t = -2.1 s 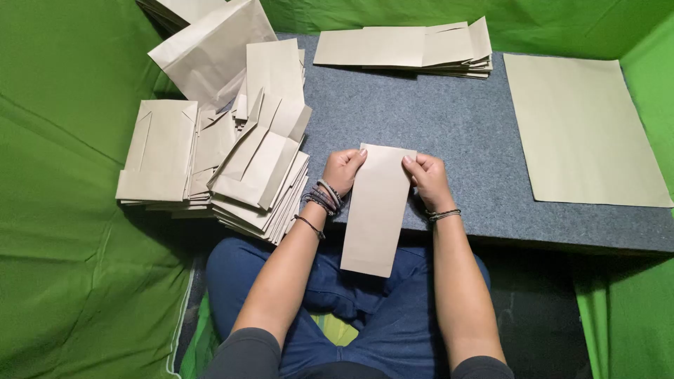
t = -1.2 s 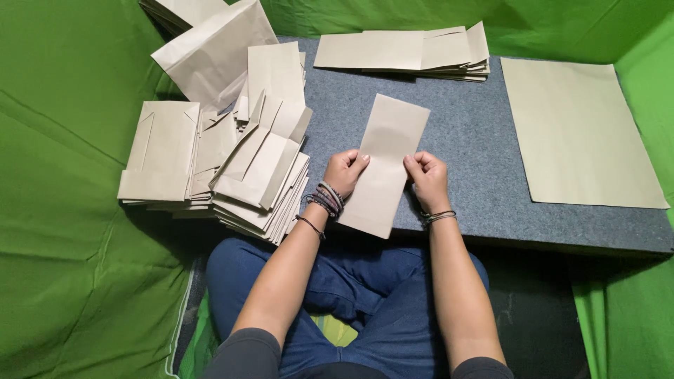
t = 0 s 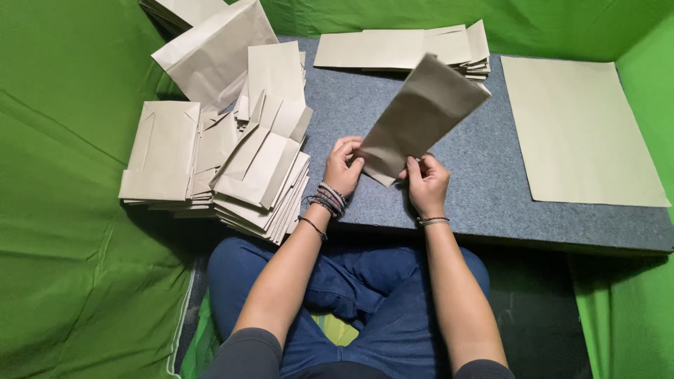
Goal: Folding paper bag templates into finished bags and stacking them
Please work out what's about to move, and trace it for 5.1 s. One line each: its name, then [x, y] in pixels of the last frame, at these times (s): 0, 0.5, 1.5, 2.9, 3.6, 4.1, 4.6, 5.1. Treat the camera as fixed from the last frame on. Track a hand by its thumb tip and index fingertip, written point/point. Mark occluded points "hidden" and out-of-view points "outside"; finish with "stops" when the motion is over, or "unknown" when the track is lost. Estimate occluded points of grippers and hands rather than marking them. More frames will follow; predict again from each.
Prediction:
narrow folded beige paper bag: [417, 118] [378, 185] [378, 222] [378, 201] [382, 181] [392, 153] [399, 141] [393, 188]
left hand: [361, 159]/[366, 146] [344, 142]/[356, 138] [373, 161]/[369, 169] [374, 158]/[368, 170] [369, 155]/[367, 166] [372, 159]/[366, 170] [368, 157]/[365, 167] [365, 158]/[365, 152]
right hand: [410, 158]/[407, 160] [407, 164]/[397, 152] [395, 169]/[393, 160] [398, 159]/[397, 161] [401, 163]/[402, 169] [411, 156]/[408, 161] [411, 157]/[409, 163] [408, 170]/[408, 162]

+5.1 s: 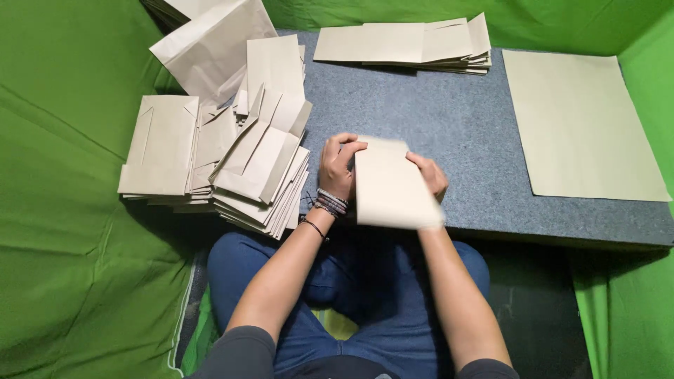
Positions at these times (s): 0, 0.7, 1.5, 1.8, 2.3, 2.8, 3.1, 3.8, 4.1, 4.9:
narrow folded beige paper bag: [393, 183] [380, 187] [377, 219] [378, 209] [377, 192] [382, 169] [391, 155] [387, 160] [376, 176] [375, 206]
left hand: [365, 152]/[364, 147] [361, 151]/[355, 132] [366, 155]/[365, 164] [368, 158]/[365, 167] [368, 157]/[367, 166] [364, 151]/[363, 163] [369, 161]/[363, 167] [361, 154]/[359, 148] [353, 148]/[356, 141] [363, 153]/[360, 168]
right hand: [408, 165]/[408, 157] [407, 162]/[416, 143] [399, 159]/[399, 171] [413, 150]/[410, 162] [411, 148]/[409, 156] [408, 155]/[410, 167] [411, 152]/[412, 165] [411, 163]/[408, 159] [414, 161]/[409, 152] [403, 163]/[404, 158]

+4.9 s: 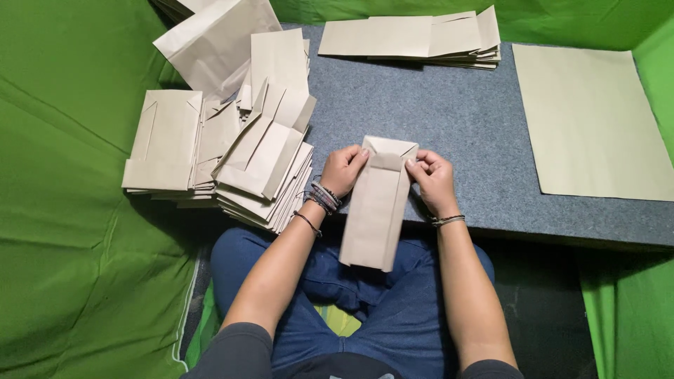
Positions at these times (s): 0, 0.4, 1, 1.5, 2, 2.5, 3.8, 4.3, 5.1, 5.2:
narrow folded beige paper bag: [378, 203] [378, 211] [373, 201] [377, 185] [387, 159] [411, 137] [400, 150] stops
left hand: [366, 149]/[363, 165] [366, 150]/[361, 166] [366, 151]/[363, 164] [365, 150]/[363, 161] [366, 154]/[361, 165] [366, 157]/[367, 159] [396, 187]/[388, 150] stops
right hand: [407, 160]/[408, 155] [408, 157]/[408, 162] [403, 158]/[405, 169] [401, 159]/[403, 165] [409, 154]/[410, 161] [424, 150]/[422, 159] [405, 162]/[420, 143] [393, 162]/[414, 139] [406, 129]/[434, 112] [409, 128]/[433, 112]

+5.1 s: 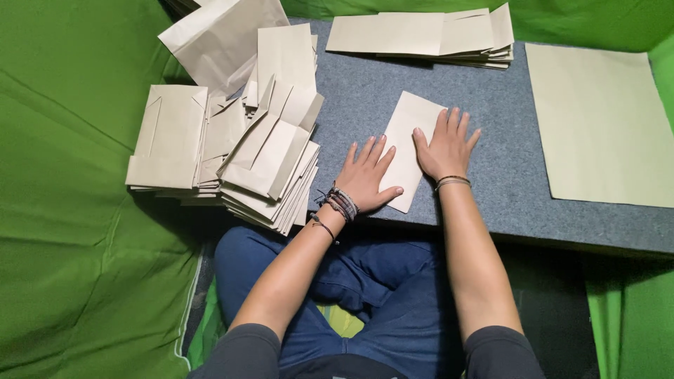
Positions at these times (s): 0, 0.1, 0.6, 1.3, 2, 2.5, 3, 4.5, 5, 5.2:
left hand: [403, 192]/[393, 149] [404, 191]/[394, 149] [402, 197]/[392, 153] [403, 205]/[391, 154] [403, 204]/[391, 153] [402, 203]/[390, 153] [401, 203]/[390, 153] [389, 195]/[387, 156] [384, 203]/[389, 157] [382, 206]/[390, 157]
right hand: [415, 130]/[443, 112] [418, 128]/[442, 112] [422, 125]/[452, 105] [420, 126]/[443, 108] [412, 139]/[434, 117] [406, 163]/[427, 138] [400, 179]/[421, 152] [386, 199]/[418, 154] [387, 205]/[418, 154] [388, 206]/[418, 155]

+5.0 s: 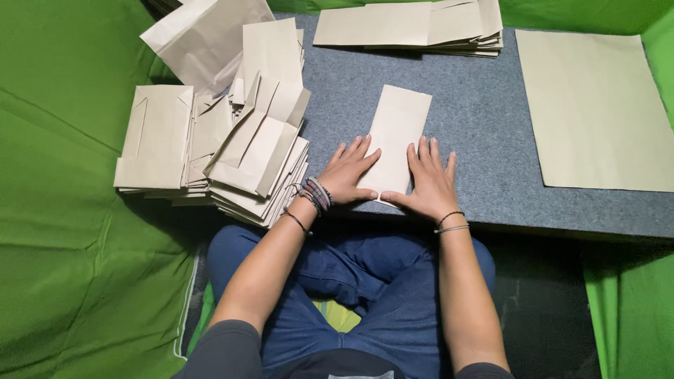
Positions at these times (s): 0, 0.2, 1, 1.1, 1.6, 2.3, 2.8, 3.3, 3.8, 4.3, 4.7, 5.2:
left hand: [378, 197]/[381, 150] [376, 200]/[382, 150] [357, 195]/[379, 153] [358, 194]/[379, 150] [364, 181]/[378, 148] [389, 172]/[375, 145] [390, 158]/[384, 128] [398, 144]/[389, 112] [399, 131]/[394, 100] [399, 126]/[395, 95] [399, 126]/[389, 92] [401, 124]/[388, 91]
right hand: [380, 198]/[410, 147] [381, 200]/[410, 147] [386, 196]/[409, 148] [386, 195]/[409, 148] [391, 180]/[410, 146] [400, 154]/[413, 143] [400, 149]/[420, 128] [402, 133]/[424, 112] [403, 119]/[426, 101] [403, 116]/[429, 98] stops

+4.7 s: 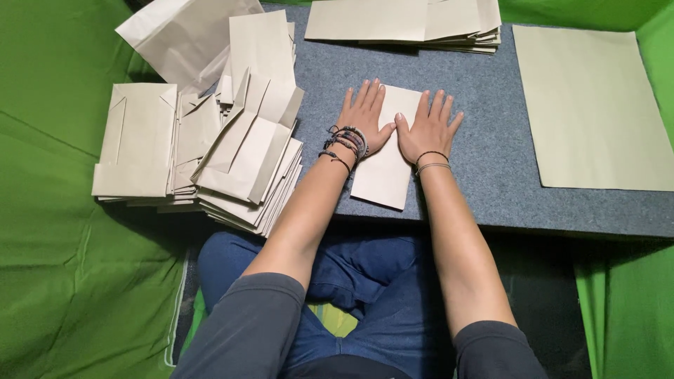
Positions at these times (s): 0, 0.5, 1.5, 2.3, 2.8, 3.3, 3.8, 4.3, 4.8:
narrow folded beige paper bag: [390, 146] [391, 146] [389, 144] [395, 131] [381, 145] [383, 176] [372, 204] [367, 214] [366, 221]
left hand: [394, 125]/[383, 89] [396, 123]/[383, 88] [391, 192]/[375, 132] [388, 172]/[365, 120] [361, 146]/[356, 149] [361, 151]/[354, 163] stops
right hand: [399, 114]/[426, 95] [399, 114]/[425, 95] [400, 136]/[427, 120] [416, 166]/[429, 134] [411, 170]/[415, 149] [401, 170]/[406, 178] [407, 164]/[406, 176] [405, 163]/[408, 181] [404, 164]/[406, 184]

